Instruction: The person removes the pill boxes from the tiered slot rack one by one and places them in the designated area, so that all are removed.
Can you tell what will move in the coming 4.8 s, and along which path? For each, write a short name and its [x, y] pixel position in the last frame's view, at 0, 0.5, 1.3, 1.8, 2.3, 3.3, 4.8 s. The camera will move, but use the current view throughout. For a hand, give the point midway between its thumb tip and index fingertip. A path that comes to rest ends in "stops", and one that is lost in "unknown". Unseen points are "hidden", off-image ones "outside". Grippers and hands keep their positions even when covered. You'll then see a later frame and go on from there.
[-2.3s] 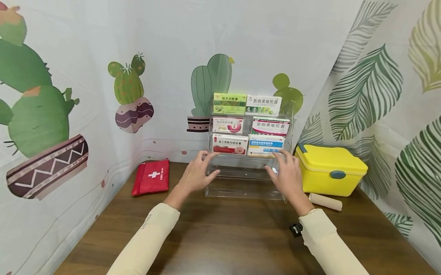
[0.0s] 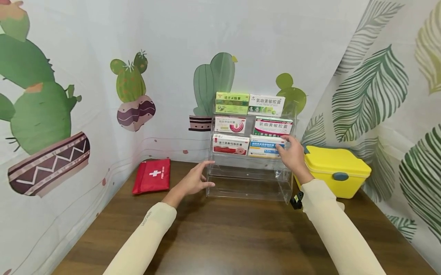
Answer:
blue and white pill box: [267, 147] [268, 146] [271, 135] [274, 135] [272, 138] [271, 158] [274, 190]
right hand: [281, 141] [282, 138] [287, 127] [291, 128] [291, 132] [289, 151] [291, 180]

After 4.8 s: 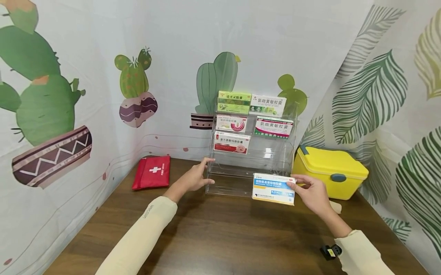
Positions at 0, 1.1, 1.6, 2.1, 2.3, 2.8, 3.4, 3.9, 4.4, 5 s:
blue and white pill box: [274, 189] [274, 208] [273, 208] [272, 209] stops
right hand: [291, 180] [288, 198] [287, 200] [285, 201] [285, 201] [285, 203] [286, 193] [274, 183] [262, 160] [252, 143]

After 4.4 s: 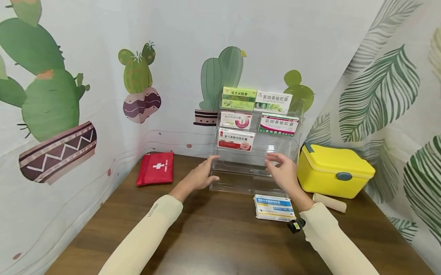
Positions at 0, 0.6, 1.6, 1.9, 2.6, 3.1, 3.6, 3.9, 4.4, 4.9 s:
red and white pill box: [236, 140] [236, 140] [235, 139] [235, 138] [235, 138] [242, 129] [246, 127] [244, 133] [240, 149] [239, 159]
right hand: [267, 158] [257, 141] [251, 138] [250, 137] [250, 134] [258, 130] [265, 130] [263, 137] [261, 151] [262, 161]

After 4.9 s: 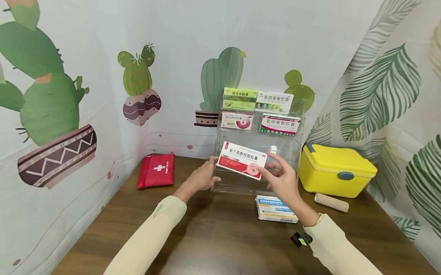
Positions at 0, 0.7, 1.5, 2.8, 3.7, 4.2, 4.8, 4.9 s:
red and white pill box: [241, 160] [239, 178] [240, 190] [237, 201] stops
right hand: [264, 161] [260, 177] [260, 186] [254, 196] [254, 197] [255, 198] [258, 192] [260, 188]

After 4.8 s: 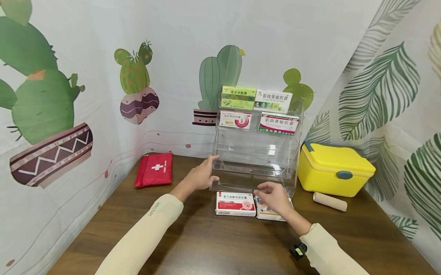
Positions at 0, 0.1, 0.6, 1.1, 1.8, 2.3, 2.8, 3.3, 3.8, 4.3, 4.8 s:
right hand: [257, 191] [258, 187] [269, 174] [273, 158] [281, 136] [287, 126] [292, 119] [290, 117] stops

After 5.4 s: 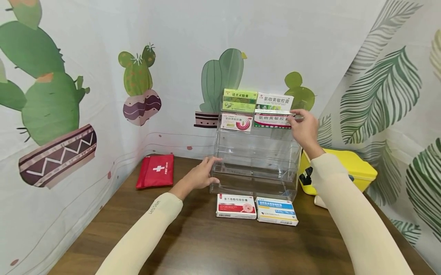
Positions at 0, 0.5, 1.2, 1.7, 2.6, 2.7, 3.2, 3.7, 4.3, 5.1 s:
white pill box with magenta and green stripes: [274, 119] [273, 119] [264, 133] [258, 148] [248, 177] [246, 180] [243, 198] [241, 210] [240, 222] [236, 227]
right hand: [291, 114] [291, 115] [283, 128] [278, 143] [270, 172] [268, 175] [262, 193] [259, 203] [257, 215] [253, 219]

